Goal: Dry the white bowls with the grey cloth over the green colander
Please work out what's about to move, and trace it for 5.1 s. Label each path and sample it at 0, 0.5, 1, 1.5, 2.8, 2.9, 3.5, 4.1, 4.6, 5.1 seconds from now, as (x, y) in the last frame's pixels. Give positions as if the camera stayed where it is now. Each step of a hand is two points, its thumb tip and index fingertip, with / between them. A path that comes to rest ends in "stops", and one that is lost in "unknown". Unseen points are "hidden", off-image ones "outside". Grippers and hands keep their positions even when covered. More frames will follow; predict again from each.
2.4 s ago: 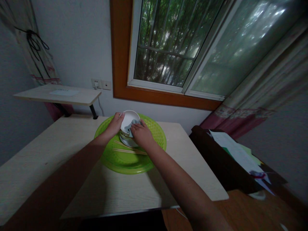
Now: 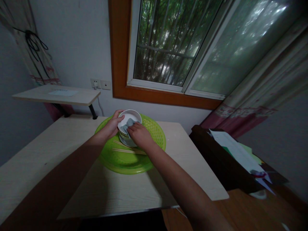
grey cloth: (128, 125) (130, 123) (131, 123) (126, 125) (125, 131) (125, 131) (125, 132) (125, 131) (129, 127) (123, 131)
left hand: (126, 117)/(124, 111) (124, 116)/(124, 113) (125, 115)/(124, 110) (126, 117)/(128, 113) (127, 117)/(129, 114) (127, 116)/(129, 114) (125, 114)/(126, 112) (127, 117)/(130, 115) (125, 114)/(128, 112) (124, 114)/(127, 111)
right hand: (129, 134)/(128, 132) (131, 131)/(131, 132) (131, 132)/(131, 130) (120, 143)/(121, 128) (121, 146)/(121, 126) (120, 146)/(121, 126) (125, 141)/(126, 133) (120, 146)/(124, 125) (129, 134)/(131, 124) (122, 144)/(122, 126)

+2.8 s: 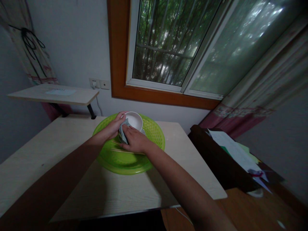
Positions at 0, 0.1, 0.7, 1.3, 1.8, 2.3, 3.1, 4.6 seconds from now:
grey cloth: (124, 131) (124, 131) (124, 131) (124, 131) (128, 127) (122, 131) (127, 127) (129, 124)
right hand: (120, 146)/(120, 126) (119, 146)/(120, 126) (124, 141)/(125, 133) (119, 147)/(123, 125) (128, 134)/(130, 124) (121, 144)/(121, 126) (125, 138)/(131, 122) (123, 135)/(130, 123)

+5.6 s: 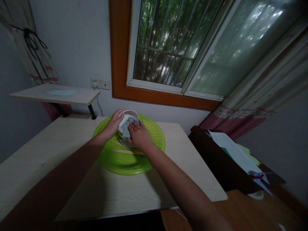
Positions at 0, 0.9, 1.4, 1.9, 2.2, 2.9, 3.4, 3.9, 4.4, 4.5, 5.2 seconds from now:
grey cloth: (128, 126) (122, 133) (127, 127) (128, 128) (131, 126) (124, 132) (127, 128) (129, 127) (124, 131) stops
left hand: (124, 114)/(126, 111) (123, 113)/(126, 110) (123, 113)/(124, 110) (123, 114)/(120, 111) (123, 115)/(117, 113) (124, 115)/(124, 112) (124, 114)/(123, 110) (123, 113)/(120, 109) unknown
right hand: (127, 138)/(128, 127) (121, 145)/(119, 127) (130, 133)/(128, 129) (129, 132)/(129, 132) (131, 130)/(130, 129) (120, 144)/(121, 127) (130, 132)/(128, 130) (130, 133)/(129, 130) (121, 143)/(121, 128) (125, 140)/(123, 128) (127, 137)/(123, 129)

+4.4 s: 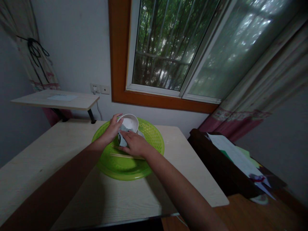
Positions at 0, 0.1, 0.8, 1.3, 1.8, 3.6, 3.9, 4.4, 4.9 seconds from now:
grey cloth: (123, 135) (124, 135) (124, 135) (123, 135) (126, 133) (122, 137) (120, 140) (128, 130) (121, 136)
right hand: (121, 148)/(120, 132) (124, 145)/(122, 132) (126, 141)/(122, 133) (124, 146)/(122, 132) (127, 142)/(126, 133) (125, 146)/(122, 136) (121, 151)/(119, 132) (130, 137)/(128, 131) (123, 147)/(121, 134)

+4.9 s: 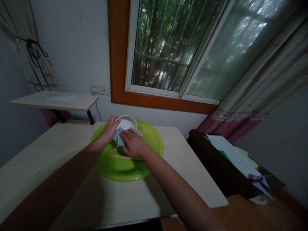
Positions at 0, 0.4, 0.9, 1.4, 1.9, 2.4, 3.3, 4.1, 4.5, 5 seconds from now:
white bowl: (126, 126) (129, 126) (125, 128) (128, 128) (131, 127) (128, 127) (126, 125) (122, 126) (121, 130) (122, 132)
grey cloth: (120, 137) (121, 135) (128, 132) (124, 134) (122, 136) (122, 136) (128, 131) (128, 129) (127, 132) (129, 132)
right hand: (122, 147)/(120, 135) (124, 141)/(121, 136) (128, 138)/(129, 138) (126, 142)/(125, 138) (120, 149)/(119, 130) (120, 147)/(120, 135) (127, 138)/(127, 138) (130, 137)/(127, 136) (130, 140)/(126, 139) (130, 140)/(127, 140)

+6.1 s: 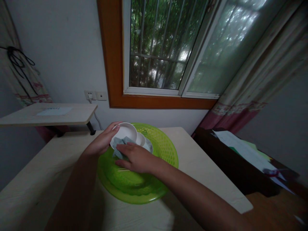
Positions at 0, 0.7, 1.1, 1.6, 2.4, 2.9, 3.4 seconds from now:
grey cloth: (121, 145) (120, 146) (126, 142) (124, 144) (128, 140) (121, 145) (127, 141)
right hand: (116, 164)/(116, 147) (116, 165)/(116, 141) (122, 159)/(123, 149) (121, 161)/(119, 149) (127, 152)/(126, 147) (119, 160)/(115, 147) (127, 149)/(125, 147)

